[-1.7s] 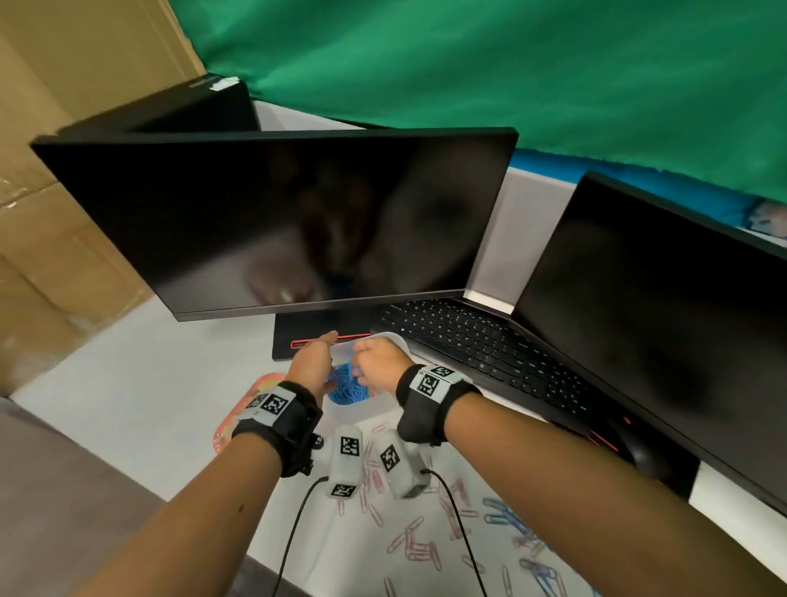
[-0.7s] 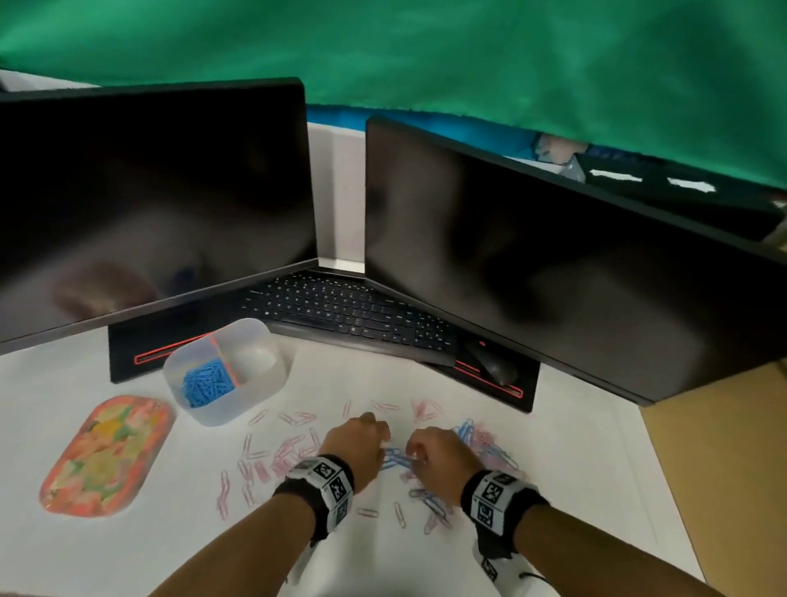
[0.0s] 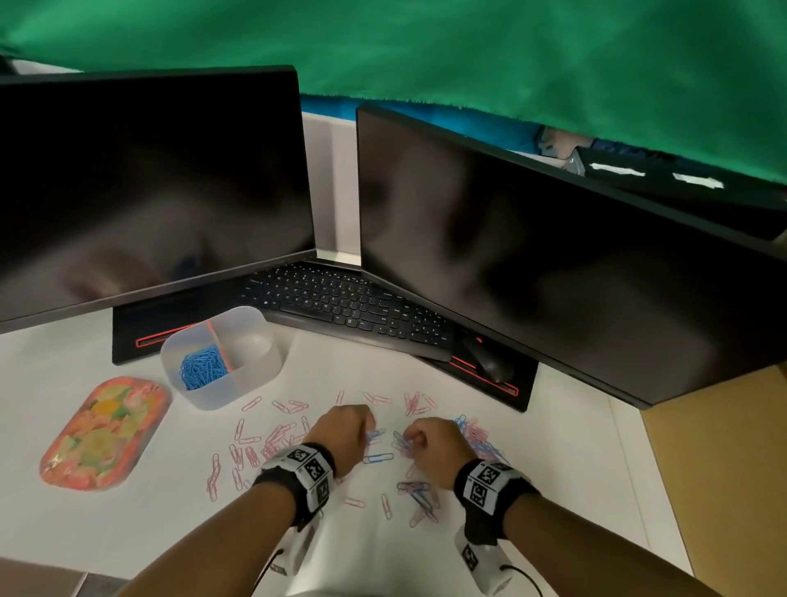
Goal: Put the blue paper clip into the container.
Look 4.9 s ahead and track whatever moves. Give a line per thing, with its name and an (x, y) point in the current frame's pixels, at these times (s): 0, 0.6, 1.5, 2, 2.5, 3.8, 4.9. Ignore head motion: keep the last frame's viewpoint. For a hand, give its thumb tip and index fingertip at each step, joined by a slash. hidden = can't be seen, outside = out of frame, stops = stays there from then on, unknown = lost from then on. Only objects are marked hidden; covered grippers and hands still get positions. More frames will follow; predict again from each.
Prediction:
blue paper clip: hidden hidden hidden (409, 483) (409, 483) (409, 487) (365, 470)
small bunch of blue paper clips: hidden hidden (408, 489) (436, 475) (464, 461) hidden hidden
left hand: (359, 428)/(371, 426) (358, 419)/(369, 427) (381, 449)/(375, 450) (375, 451)/(375, 456) (376, 431)/(392, 435) (400, 480)/(400, 472) (360, 464)/(359, 462)
right hand: (418, 438)/(404, 434) (413, 430)/(411, 427) (422, 501)/(426, 500) (428, 485)/(414, 483) (456, 441)/(449, 456) (469, 494)/(470, 493) (448, 494)/(450, 486)

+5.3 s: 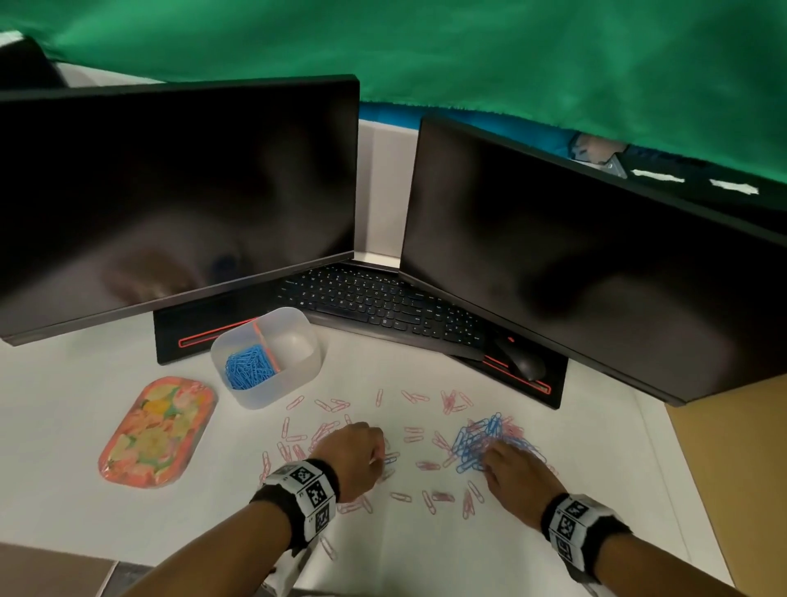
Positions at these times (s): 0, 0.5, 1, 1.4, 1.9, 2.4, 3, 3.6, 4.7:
blue paper clip: (390, 458) (381, 457) (319, 384) (225, 354) hidden hidden hidden hidden hidden
left hand: (381, 454)/(381, 455) (373, 449)/(372, 449) (317, 391)/(328, 375) (223, 335)/(231, 332) (272, 339)/(281, 331) (454, 452)/(464, 434) (440, 488)/(472, 452) (471, 412)/(475, 403) (475, 416)/(482, 416)
right hand: (492, 503)/(491, 489) (465, 454)/(461, 456) (377, 383)/(361, 369) (249, 337)/(240, 341) (322, 349)/(315, 341) (525, 471)/(512, 447) (507, 516)/(503, 456) (555, 439)/(548, 433) (540, 451)/(538, 450)

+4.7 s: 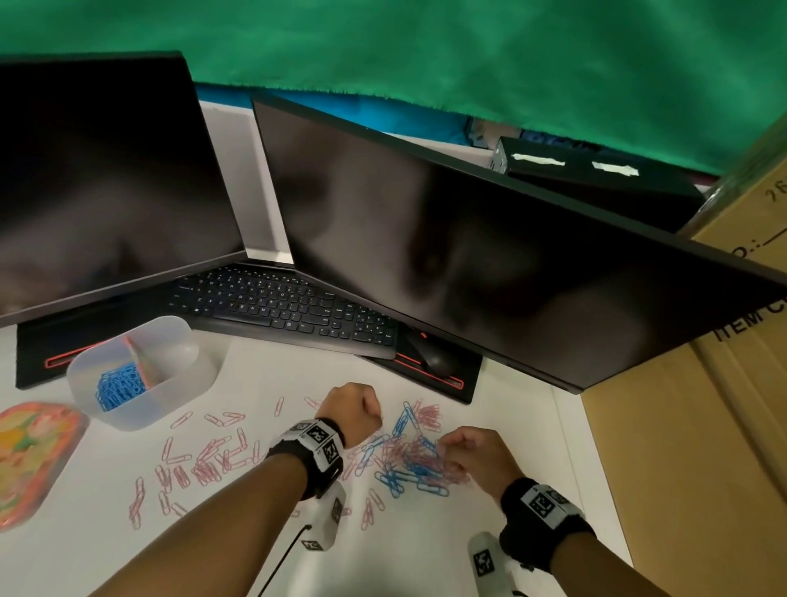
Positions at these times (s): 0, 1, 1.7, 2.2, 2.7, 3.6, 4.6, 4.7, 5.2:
blue paper clip: hidden hidden (339, 431) (291, 400) (104, 366) hidden hidden hidden hidden
left hand: (374, 420)/(378, 420) (335, 418)/(335, 425) (327, 428)/(326, 431) (283, 412)/(281, 412) (100, 379)/(118, 361) (194, 367)/(206, 363) (315, 464)/(325, 447) (337, 457)/(336, 445) (340, 459)/(349, 442)
right hand: (440, 451)/(438, 451) (416, 446)/(413, 445) (386, 480)/(397, 484) (364, 448)/(376, 462) (149, 386)/(139, 401) (266, 365)/(253, 366) (402, 521)/(403, 524) (400, 521)/(403, 522) (405, 500)/(393, 496)

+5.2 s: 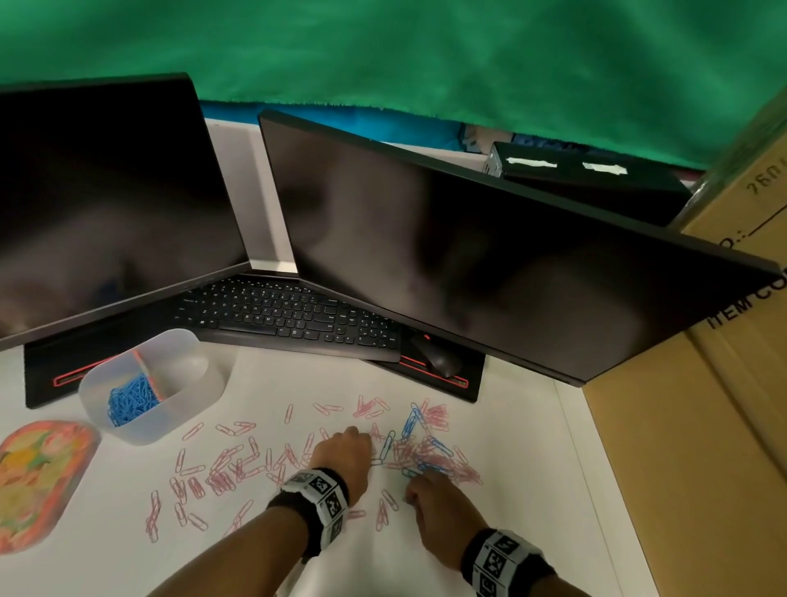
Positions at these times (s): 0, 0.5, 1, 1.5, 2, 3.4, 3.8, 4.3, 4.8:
small bunch of blue paper clips: (386, 446) (386, 446) (386, 446) (386, 446) (390, 438) (347, 415) (263, 430) (71, 403) hidden
left hand: (353, 462)/(360, 445) (353, 463)/(361, 455) (359, 461)/(363, 454) (366, 441)/(375, 438) (377, 440)/(377, 433) (346, 431)/(355, 424) (281, 403)/(285, 418) (108, 381)/(122, 375) (89, 364)/(95, 359)
right hand: (418, 499)/(407, 496) (439, 477)/(431, 476) (437, 464)/(442, 473) (418, 488)/(416, 482) (420, 492)/(410, 486) (448, 498)/(436, 498) (369, 451)/(376, 458) (140, 372)/(134, 370) (129, 367)/(123, 360)

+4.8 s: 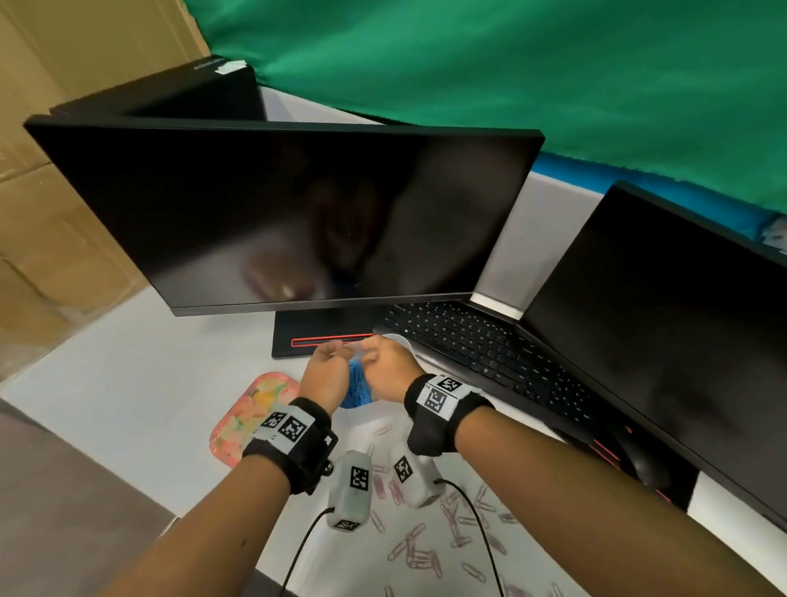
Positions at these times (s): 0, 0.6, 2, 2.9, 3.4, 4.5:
small bunch of blue paper clips: hidden hidden hidden hidden (612, 517) (589, 515)
left hand: (346, 349)/(351, 345) (537, 491)/(548, 490) outside/(590, 593) (574, 565)/(594, 565) (612, 503)/(629, 520) (578, 512)/(570, 504)
right hand: (370, 361)/(361, 350) (592, 593)/(569, 564) outside outside (628, 539)/(615, 539) outside

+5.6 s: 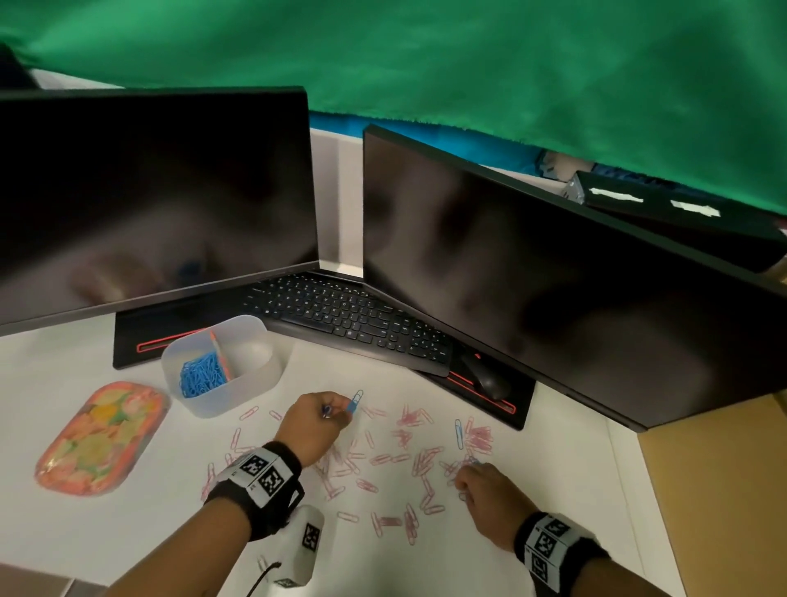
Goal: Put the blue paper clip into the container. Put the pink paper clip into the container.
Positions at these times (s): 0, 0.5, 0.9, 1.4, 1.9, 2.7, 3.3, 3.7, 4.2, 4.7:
small bunch of blue paper clips: (354, 402) (196, 360) hidden hidden hidden hidden hidden hidden hidden hidden
blue paper clip: (459, 433) (459, 433) (459, 433) (459, 433) (459, 433) (460, 448) (415, 408) (345, 388) hidden hidden
left hand: (346, 416)/(354, 415) (193, 368)/(199, 374) (179, 358)/(189, 368) (266, 348)/(275, 339) (432, 421)/(447, 414) (442, 440)/(446, 431) (399, 428)/(414, 420) (333, 399)/(341, 401) (193, 333)/(193, 345) (214, 380)/(226, 379)
right hand: (472, 488)/(458, 483) (316, 413)/(304, 414) (198, 348)/(194, 343) (350, 395)/(335, 392) (495, 468)/(487, 460) (497, 460)/(493, 459) (412, 421)/(424, 407) (347, 409)/(347, 395) (350, 412)/(342, 411) (316, 424)/(321, 387)

